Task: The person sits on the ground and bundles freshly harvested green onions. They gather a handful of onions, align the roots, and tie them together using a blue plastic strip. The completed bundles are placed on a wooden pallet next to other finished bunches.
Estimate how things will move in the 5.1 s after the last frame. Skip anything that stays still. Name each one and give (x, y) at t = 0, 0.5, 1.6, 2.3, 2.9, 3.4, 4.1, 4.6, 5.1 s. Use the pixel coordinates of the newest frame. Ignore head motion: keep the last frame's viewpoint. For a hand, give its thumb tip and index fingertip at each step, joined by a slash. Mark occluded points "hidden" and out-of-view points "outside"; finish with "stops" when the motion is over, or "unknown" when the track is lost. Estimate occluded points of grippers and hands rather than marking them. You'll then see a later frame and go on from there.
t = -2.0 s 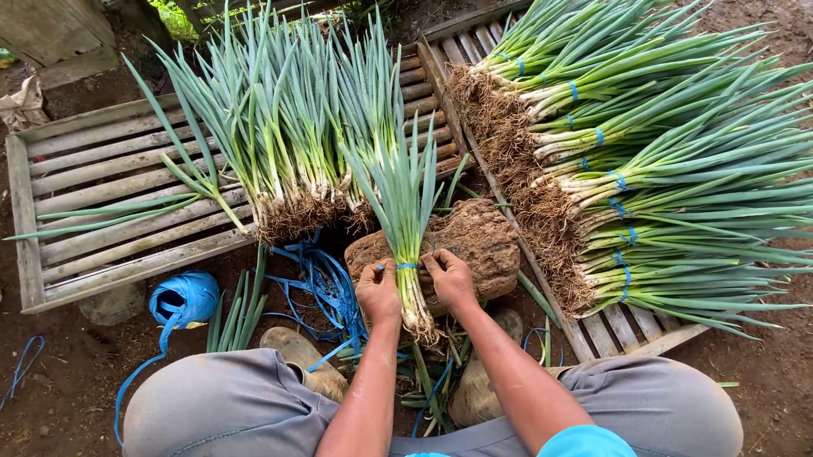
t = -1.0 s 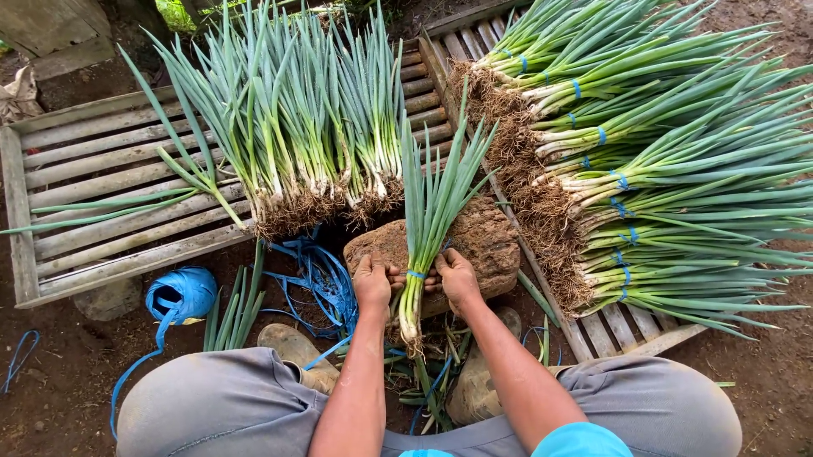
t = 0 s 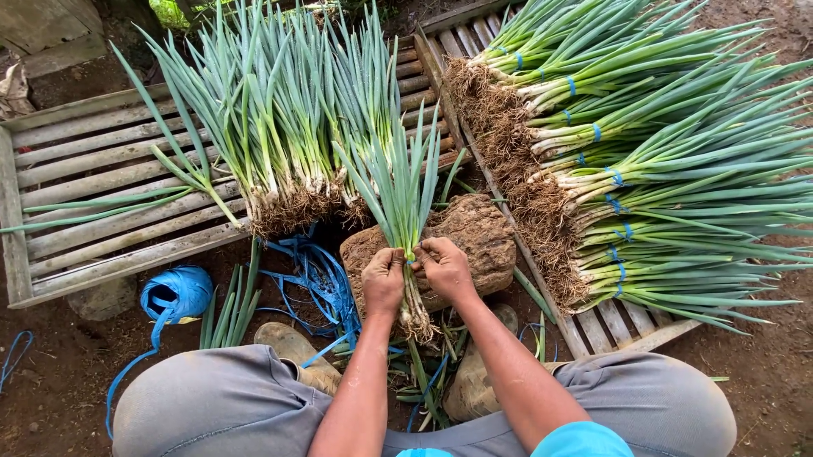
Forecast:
bunch of green onions: (403, 231) (406, 227) (405, 221) (415, 217) (415, 218) (417, 218) (417, 217) (417, 220) (416, 223)
left hand: (402, 249)/(408, 260) (419, 267)/(420, 249) (422, 259)/(424, 255) (418, 256)/(414, 255) (414, 266)/(412, 265) (425, 259)/(418, 268) (417, 258)/(415, 256) (419, 257)/(413, 261) (412, 253)/(406, 260)
right hand: (418, 246)/(416, 251) (431, 251)/(428, 253) (425, 253)/(425, 251) (433, 248)/(430, 254) (431, 272)/(432, 269) (427, 256)/(412, 250) (433, 248)/(424, 244) (418, 253)/(423, 250) (427, 241)/(429, 244)

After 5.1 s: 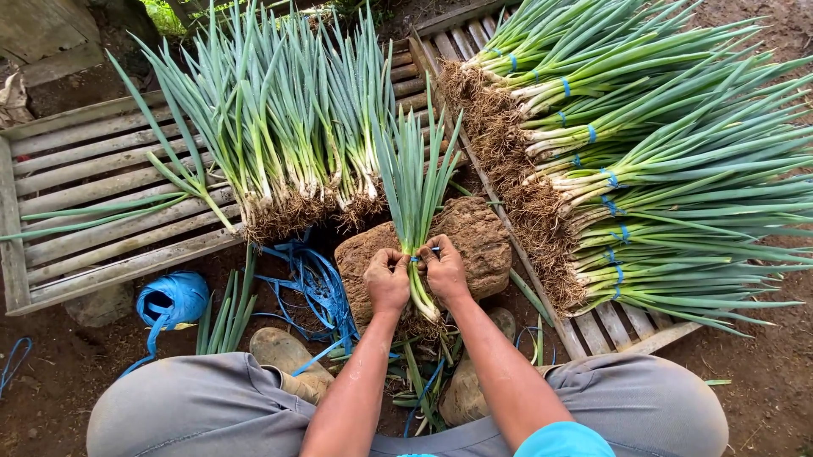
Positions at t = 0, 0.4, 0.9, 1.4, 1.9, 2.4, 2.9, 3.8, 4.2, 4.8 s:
short blue plastic tying strip: (414, 259) (412, 259) (407, 258) (402, 256) (398, 254) (393, 253) hidden hidden hidden (400, 259)
left hand: (407, 256)/(401, 263) (402, 257)/(398, 264) (388, 255)/(393, 257) (400, 253)/(400, 254) (414, 269)/(420, 263) (392, 261)/(393, 261) (396, 266)/(398, 266) (397, 265)/(398, 264) (401, 265)/(400, 263) (390, 259)/(389, 262)
right hand: (423, 243)/(425, 247) (427, 244)/(428, 248) (421, 245)/(422, 248) (398, 262)/(403, 261) (421, 246)/(425, 250) (400, 260)/(395, 254) (406, 260)/(405, 264) (404, 256)/(402, 254) (403, 259)/(401, 257) (412, 262)/(411, 261)

